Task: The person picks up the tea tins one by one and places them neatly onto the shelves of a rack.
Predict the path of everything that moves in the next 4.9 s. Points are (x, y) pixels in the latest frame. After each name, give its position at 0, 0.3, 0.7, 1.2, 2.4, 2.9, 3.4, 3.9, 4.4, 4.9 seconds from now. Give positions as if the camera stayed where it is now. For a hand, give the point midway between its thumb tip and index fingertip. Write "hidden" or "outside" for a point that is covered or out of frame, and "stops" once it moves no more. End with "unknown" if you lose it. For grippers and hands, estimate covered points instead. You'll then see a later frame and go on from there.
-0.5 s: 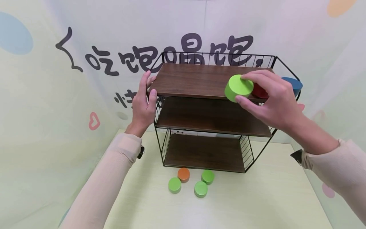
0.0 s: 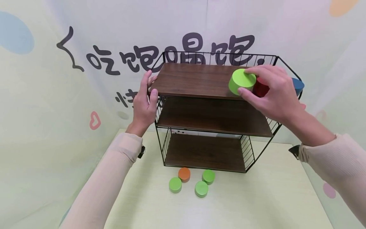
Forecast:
right hand: (237, 82) (238, 81) (237, 82) (238, 82) (250, 101) (235, 129) (223, 147) (215, 159) (213, 167) (210, 173)

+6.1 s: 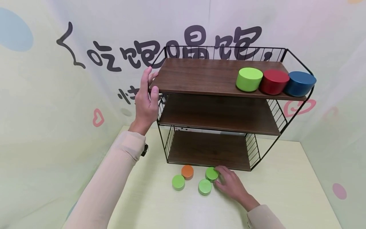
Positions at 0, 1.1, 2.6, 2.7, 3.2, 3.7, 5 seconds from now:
green round tea tin: (212, 174) (211, 174) (210, 173) (210, 172) (210, 170) (209, 170) (203, 156)
right hand: (210, 175) (207, 175) (206, 174) (206, 174) (207, 172) (205, 171) (200, 157)

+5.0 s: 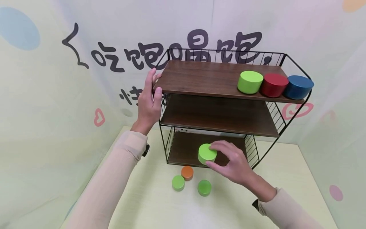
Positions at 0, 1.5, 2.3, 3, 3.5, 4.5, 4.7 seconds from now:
green round tea tin: (207, 154) (223, 106) (233, 79) (229, 81) stops
right hand: (202, 157) (219, 108) (228, 79) (225, 80) (225, 79) (235, 99) (230, 110)

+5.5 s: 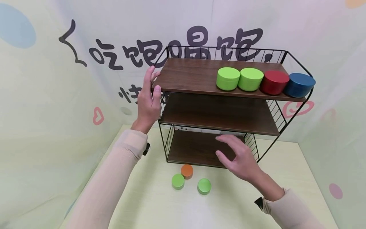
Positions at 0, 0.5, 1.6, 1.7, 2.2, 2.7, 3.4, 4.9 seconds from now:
green round tea tin: (204, 186) (204, 186) (204, 186) (204, 186) (204, 186) (204, 186) (204, 188) (196, 170)
right hand: (211, 147) (203, 164) (198, 187) (198, 187) (197, 187) (198, 187) (197, 188) (190, 171)

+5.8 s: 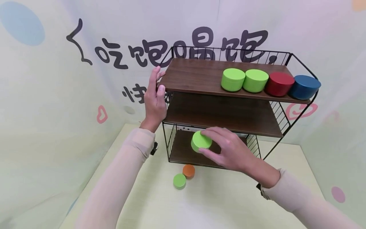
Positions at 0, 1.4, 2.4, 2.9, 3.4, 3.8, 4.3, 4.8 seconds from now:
green round tea tin: (201, 142) (208, 82) (212, 78) stops
right hand: (195, 143) (202, 82) (205, 75) (206, 76) (211, 76) (216, 86) (210, 112) (200, 136)

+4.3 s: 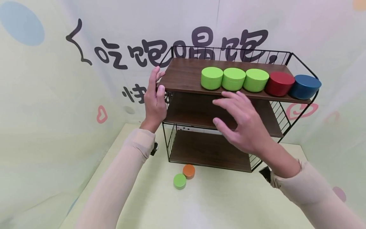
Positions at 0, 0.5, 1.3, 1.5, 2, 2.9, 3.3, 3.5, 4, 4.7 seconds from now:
right hand: (210, 112) (200, 136) (193, 156) (192, 162) (192, 169) (188, 170) (185, 171) stops

